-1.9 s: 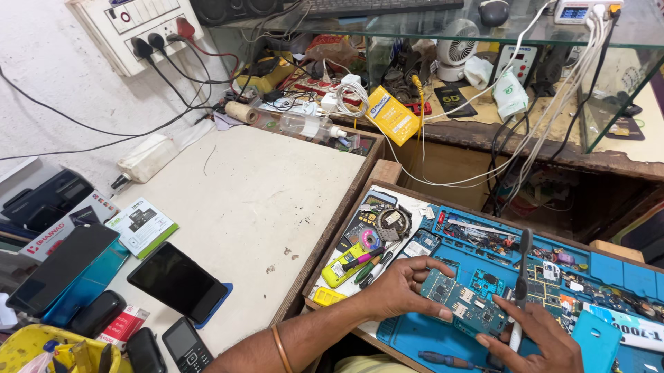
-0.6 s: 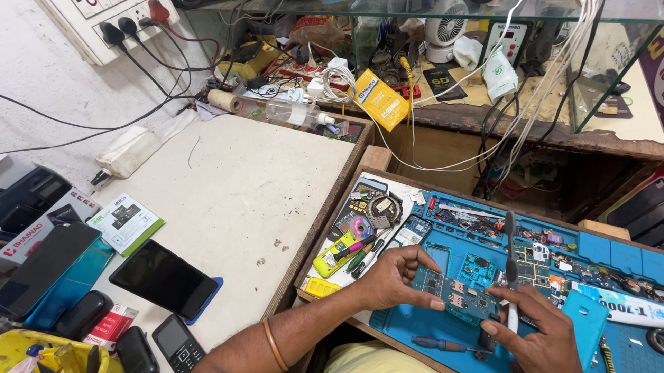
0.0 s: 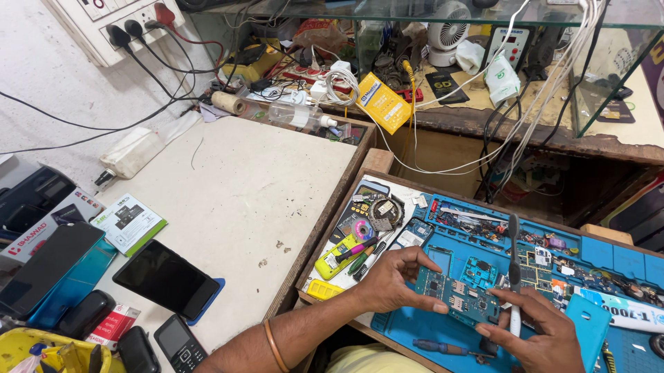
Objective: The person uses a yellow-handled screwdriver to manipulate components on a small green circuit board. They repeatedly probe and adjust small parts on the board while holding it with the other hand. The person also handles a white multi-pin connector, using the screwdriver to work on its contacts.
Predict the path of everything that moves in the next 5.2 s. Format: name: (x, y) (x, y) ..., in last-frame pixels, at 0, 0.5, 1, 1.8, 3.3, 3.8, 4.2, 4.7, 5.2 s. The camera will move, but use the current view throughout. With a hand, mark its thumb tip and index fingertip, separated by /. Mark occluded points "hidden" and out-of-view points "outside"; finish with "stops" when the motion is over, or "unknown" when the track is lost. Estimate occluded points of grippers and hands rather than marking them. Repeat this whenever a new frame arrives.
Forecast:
small green circuit board: (459, 298) (459, 299) (463, 297) (419, 246) (392, 216) (396, 219) (403, 223) (434, 251) (442, 261)
yellow-handled screwdriver: (609, 361) (609, 361) (609, 361) (609, 361) hidden hidden hidden (605, 323) (495, 312)
black and white toothbrush: (515, 279) (515, 277) (524, 278) (483, 284) stops
teal phone back cover: (587, 329) (587, 329) (587, 329) (587, 329) (567, 339) (563, 332) stops
left hand: (440, 310)/(437, 277) (440, 313)/(435, 279) (438, 311)/(443, 271) (422, 256)/(413, 235) (378, 217)/(393, 208) (381, 218)/(393, 207) (387, 225)/(386, 206) (424, 260)/(423, 236) (431, 266)/(440, 250)
right hand: (482, 326)/(494, 296) (483, 328)/(495, 298) (487, 327)/(500, 293) (498, 307)/(499, 280) (605, 365)/(607, 342) unknown

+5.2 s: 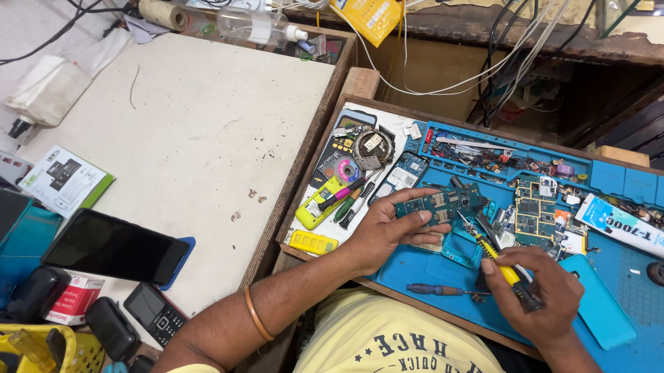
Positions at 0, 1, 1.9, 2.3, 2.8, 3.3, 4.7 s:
small green circuit board: (439, 207) (440, 214) (461, 214) (467, 217) (460, 209) (466, 211) (468, 216)
yellow-handled screwdriver: (504, 268) (495, 271) (506, 279) (504, 273) (495, 278) (498, 275) (488, 276)
left hand: (427, 215)/(437, 194) (419, 204)/(443, 202) (424, 223)/(447, 208) (431, 221)/(453, 222) (424, 212)/(443, 215) (429, 215)/(447, 221) (431, 214)/(450, 224)
right hand: (490, 262)/(505, 255) (479, 266)/(483, 249) (484, 269)/(490, 253) (486, 266)/(491, 248) (478, 269)/(484, 250) (481, 267)/(488, 248) (469, 270)/(473, 248)

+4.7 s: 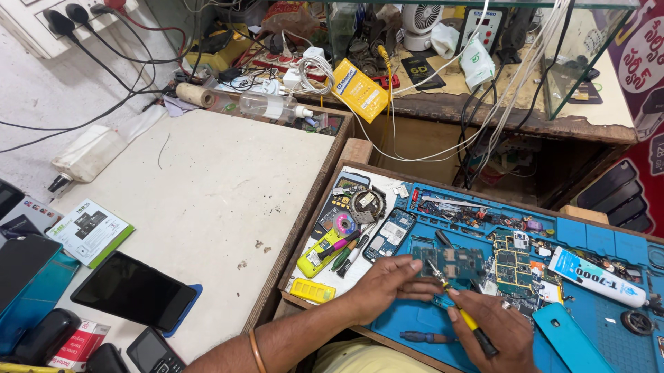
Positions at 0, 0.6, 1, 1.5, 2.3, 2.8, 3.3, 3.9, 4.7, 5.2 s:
small green circuit board: (448, 263) (444, 255) (437, 245) (442, 254) (445, 259) (436, 244) (435, 241) (446, 255) (443, 255) (441, 252)
yellow-handled screwdriver: (467, 316) (464, 316) (467, 316) (467, 317) (460, 317) (460, 321) (480, 310) (468, 314) (464, 320) (479, 310)
left hand: (415, 261)/(433, 271) (411, 256)/(427, 249) (404, 251)/(419, 236) (412, 258)/(425, 240) (417, 273)/(427, 243) (409, 258)/(416, 230) (407, 253)/(415, 230) (418, 267)/(427, 239) (414, 269)/(423, 241) (411, 263)/(421, 238)
right hand: (453, 315)/(454, 293) (454, 315)/(455, 294) (454, 314)/(456, 292) (455, 312)/(457, 292) (450, 315)/(450, 294) (448, 317)/(447, 297) (463, 306)/(464, 288) (456, 311)/(458, 290) (453, 315)/(452, 296) (466, 304)/(466, 288)

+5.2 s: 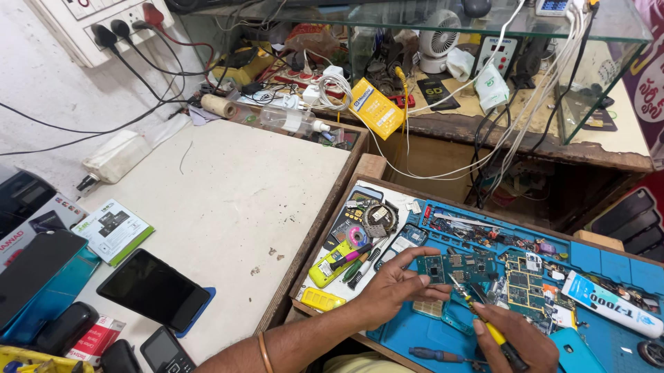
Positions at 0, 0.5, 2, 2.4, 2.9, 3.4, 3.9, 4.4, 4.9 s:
small green circuit board: (456, 268) (441, 255) (442, 291) (431, 272) (426, 261) (435, 271) (428, 265) stops
yellow-handled screwdriver: (493, 331) (496, 329) (516, 315) (486, 325) (474, 338) (500, 328) (509, 325) (489, 327) (479, 330)
left hand: (426, 278)/(436, 254) (416, 259)/(422, 243) (440, 292)/(447, 289) (427, 279)/(437, 272) (420, 268)/(428, 261) (428, 279)/(442, 275) (421, 271)/(433, 264) stops
right hand: (479, 323)/(480, 307) (484, 320)/(487, 306) (496, 310)/(498, 296) (470, 318)/(475, 304) (458, 329)/(462, 312) (483, 320)/(486, 304) (495, 314)/(495, 299) (472, 317)/(473, 303) (464, 321)/(467, 307)

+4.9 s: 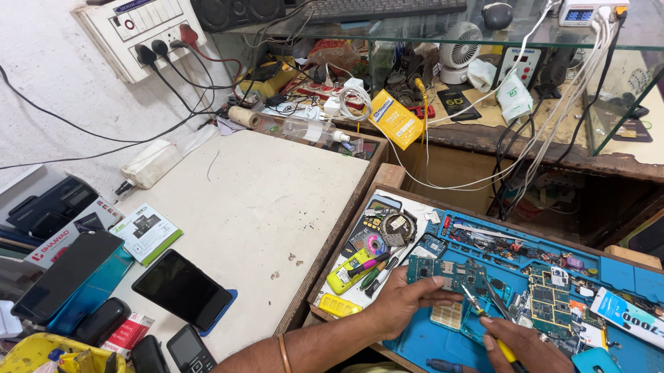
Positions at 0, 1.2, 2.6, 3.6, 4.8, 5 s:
small green circuit board: (446, 276) (465, 305) (464, 303) (469, 305) (454, 280) (454, 281)
yellow-handled screwdriver: (502, 346) (521, 326) (521, 329) (524, 332) (536, 347) (518, 355)
left hand: (438, 278)/(450, 272) (452, 305)/(465, 284) (448, 288)/(458, 288) (447, 291)/(458, 282) (449, 302)/(442, 263) (448, 302)/(439, 264)
right hand: (486, 337)/(489, 322) (488, 338)/(505, 305) (486, 338)/(505, 306) (491, 342)/(508, 309) (514, 337)/(520, 316) (499, 346)/(501, 330)

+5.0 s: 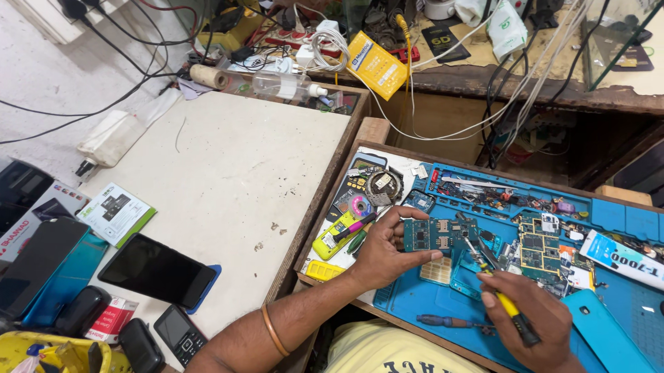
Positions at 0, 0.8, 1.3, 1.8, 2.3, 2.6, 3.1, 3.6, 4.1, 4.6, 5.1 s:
yellow-handled screwdriver: (505, 301) (495, 293) (492, 293) (498, 297) (511, 291) (527, 293) (514, 295) (508, 292) (511, 291) (496, 292) (485, 296)
right hand: (487, 295)/(488, 279) (480, 282)/(476, 268) (474, 284)/(478, 268) (480, 287)/(473, 275) (499, 286)/(498, 264) (512, 285)/(511, 263) (497, 291)/(497, 267) (495, 286)/(495, 265) (496, 286)/(499, 265) (481, 287)/(484, 265) (468, 290)/(471, 269)

